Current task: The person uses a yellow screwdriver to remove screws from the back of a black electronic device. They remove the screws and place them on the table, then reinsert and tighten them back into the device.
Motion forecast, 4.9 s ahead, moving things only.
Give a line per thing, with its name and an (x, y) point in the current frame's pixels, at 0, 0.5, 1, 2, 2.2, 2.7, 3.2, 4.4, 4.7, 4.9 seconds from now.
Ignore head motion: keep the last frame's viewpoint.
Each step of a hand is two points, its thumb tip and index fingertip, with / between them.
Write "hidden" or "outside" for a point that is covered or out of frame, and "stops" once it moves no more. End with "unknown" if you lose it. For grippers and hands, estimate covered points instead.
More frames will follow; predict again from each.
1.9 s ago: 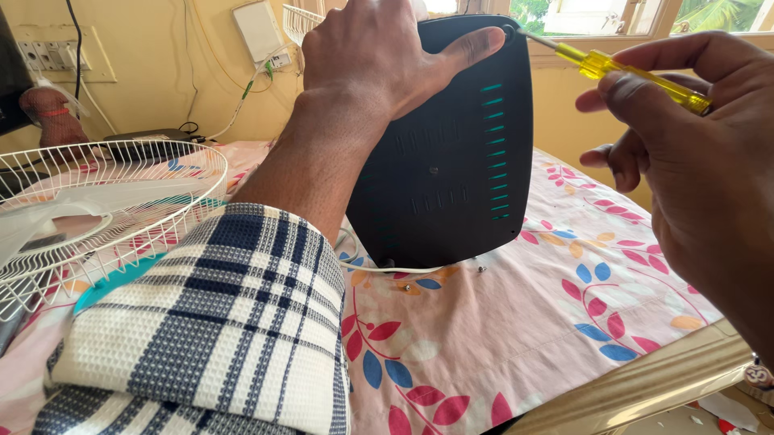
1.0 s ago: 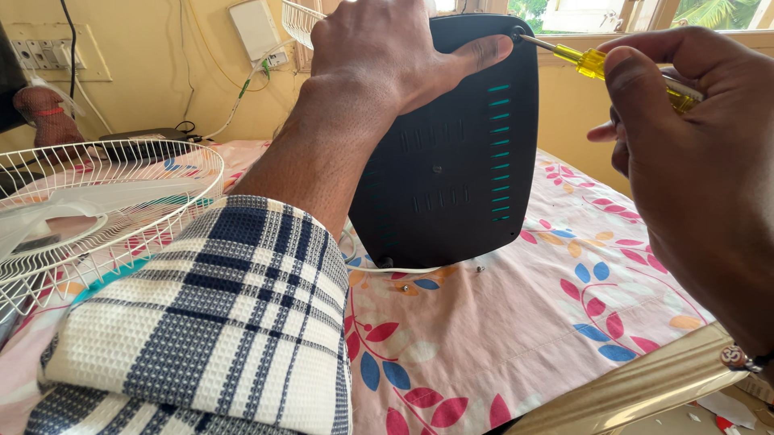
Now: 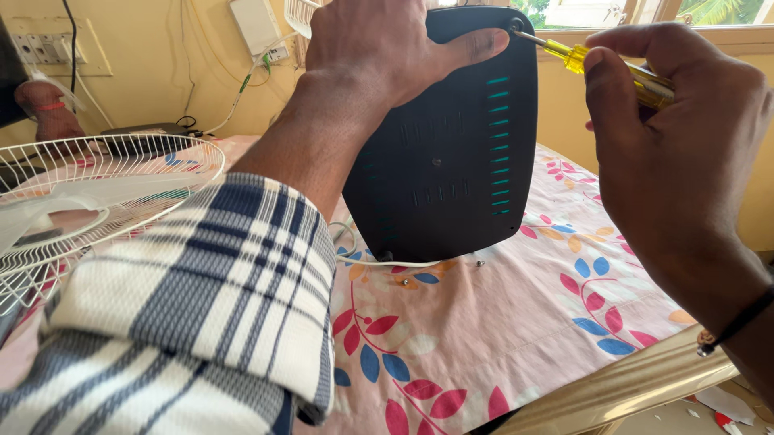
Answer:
yellow screwdriver: (588, 62) (578, 76) (582, 79) (575, 73) (573, 79) (578, 65) (575, 76) (575, 81) (571, 77) (576, 67)
left hand: (496, 52)/(420, 14) (493, 64)/(420, 20) (499, 63)/outside (490, 58)/(415, 13) (490, 65)/(416, 7) (491, 63)/(415, 13) (493, 62)/(418, 8) (499, 59)/(426, 4) (500, 59)/outside (502, 59)/(430, 2)
right hand: (595, 51)/(596, 52) (588, 69)/(587, 65) (590, 69)/(592, 64) (582, 71)/(586, 64) (584, 79)/(583, 71) (583, 78)/(587, 60) (577, 86)/(583, 62) (563, 94)/(570, 23) (575, 83)/(588, 78) (575, 56)/(581, 60)

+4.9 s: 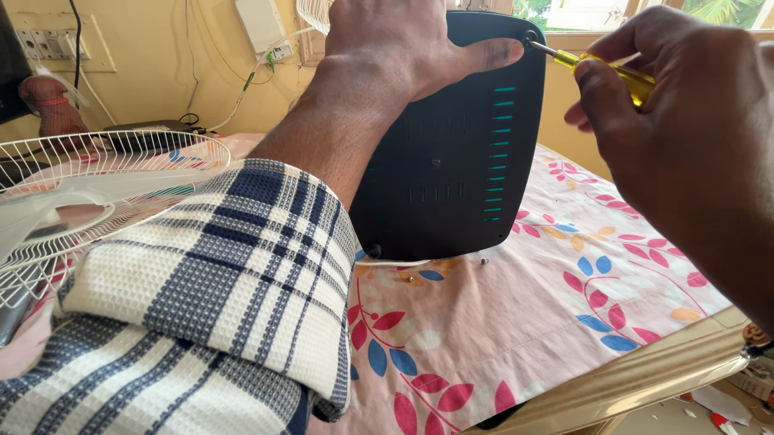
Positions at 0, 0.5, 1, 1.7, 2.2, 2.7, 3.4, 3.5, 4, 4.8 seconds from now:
yellow screwdriver: (589, 68) (599, 81) (618, 85) (589, 90) (573, 89) (570, 89) (585, 56) (588, 58) (573, 66) (574, 79)
small silver screw: (530, 41) (529, 46) (536, 47) (517, 37) (516, 39) (512, 34) (509, 35) (509, 37) (508, 30) (507, 40)
left hand: (512, 58)/outside (512, 64)/outside (519, 64)/outside (500, 58)/(418, 1) (499, 59)/outside (498, 58)/(421, 3) (495, 54)/(423, 7) (496, 56)/(423, 6) (493, 54)/(422, 25) (487, 60)/outside
right hand: (588, 56)/(593, 60) (585, 88)/(577, 61) (610, 94)/(639, 76) (594, 103)/(601, 85) (592, 94)/(577, 84) (601, 85)/(576, 82) (573, 58)/(572, 46) (571, 61)/(571, 49) (585, 51)/(583, 51) (557, 93)/(551, 62)

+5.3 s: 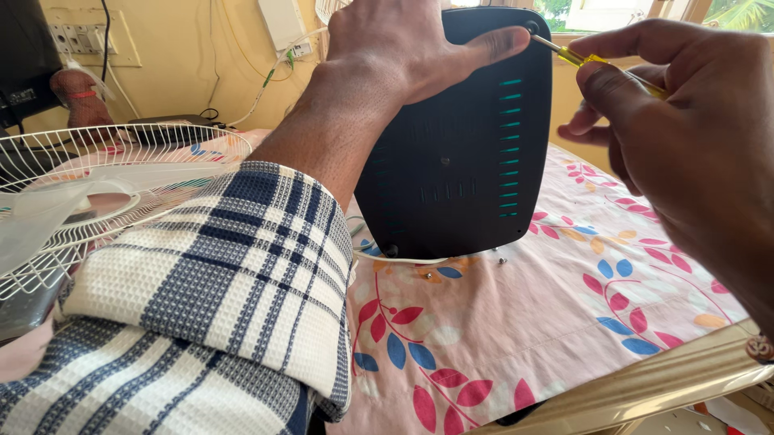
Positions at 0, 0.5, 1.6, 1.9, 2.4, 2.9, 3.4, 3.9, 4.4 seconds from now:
yellow screwdriver: (593, 65) (598, 66) (591, 76) (593, 73) (599, 77) (592, 69) (597, 66) (592, 66) (598, 81)
right hand: (589, 72)/(576, 51) (581, 79)/(571, 49) (587, 88)/(583, 60) (585, 91)/(577, 58) (592, 90)/(575, 46) (589, 71)/(583, 50) (588, 82)/(570, 56) (598, 67)/(606, 65) (582, 92)/(586, 73)

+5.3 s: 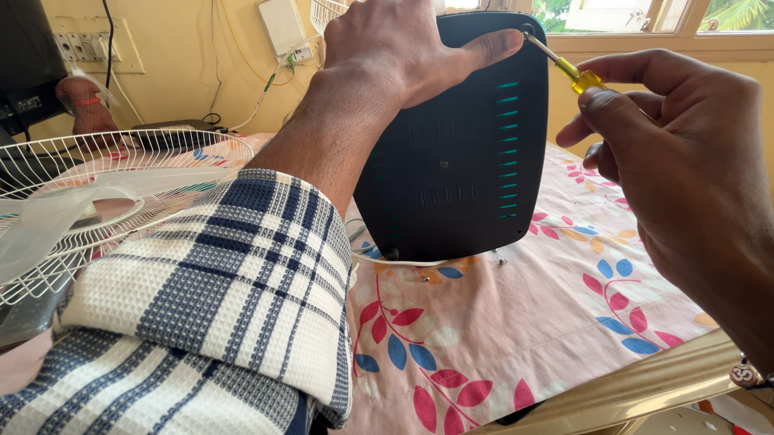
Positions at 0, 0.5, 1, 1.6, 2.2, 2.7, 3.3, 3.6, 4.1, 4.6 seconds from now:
yellow screwdriver: (587, 83) (582, 81) (585, 83) (592, 76) (590, 74) (587, 77) (592, 70) (595, 61) (598, 72) (590, 74)
right hand: (587, 96)/(578, 73) (588, 93)/(570, 64) (568, 90)/(565, 60) (591, 95)/(597, 76) (580, 81)/(607, 49) (566, 93)/(585, 57) (613, 55)/(606, 56) (605, 52)/(610, 54) (582, 89)/(595, 65) (597, 78)/(600, 62)

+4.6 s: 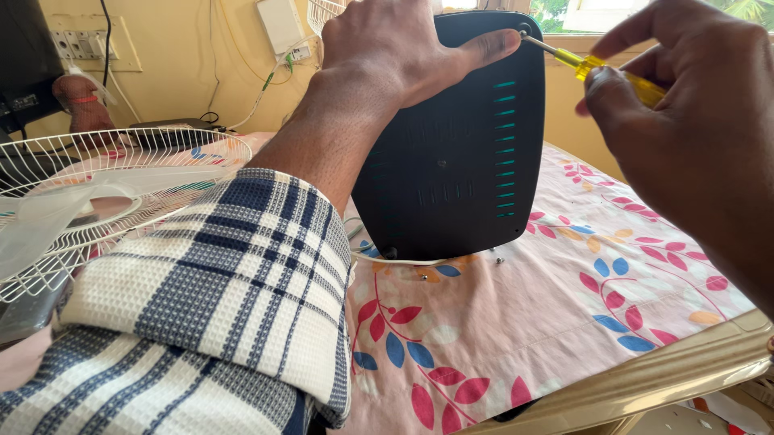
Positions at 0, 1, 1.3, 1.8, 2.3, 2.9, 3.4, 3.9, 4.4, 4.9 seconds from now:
yellow screwdriver: (593, 70) (583, 68) (588, 72) (595, 71) (602, 67) (590, 75) (600, 67) (608, 63) (610, 55) (609, 56)
right hand: (600, 75)/(603, 58) (585, 65)/(600, 42) (585, 75)/(601, 53) (577, 83)/(582, 58) (595, 83)/(587, 69) (581, 92)/(594, 60) (585, 77)/(603, 56) (595, 71)/(613, 56) (619, 49)/(631, 53) (604, 57)/(615, 53)

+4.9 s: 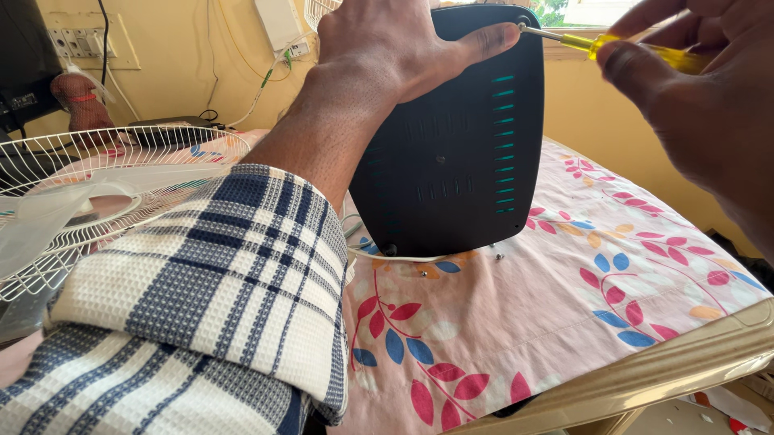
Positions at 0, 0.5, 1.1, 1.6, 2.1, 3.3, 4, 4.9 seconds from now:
yellow screwdriver: (608, 50) (607, 59) (595, 71) (604, 66) (599, 65) (538, 230) (545, 244) (545, 244)
right hand: (603, 51)/(614, 46) (598, 78)/(629, 40) (590, 83)/(612, 61) (590, 76)/(606, 60) (590, 75)/(612, 51) (531, 237)/(542, 219) (563, 38)/(576, 24) (539, 64)/(541, 48)

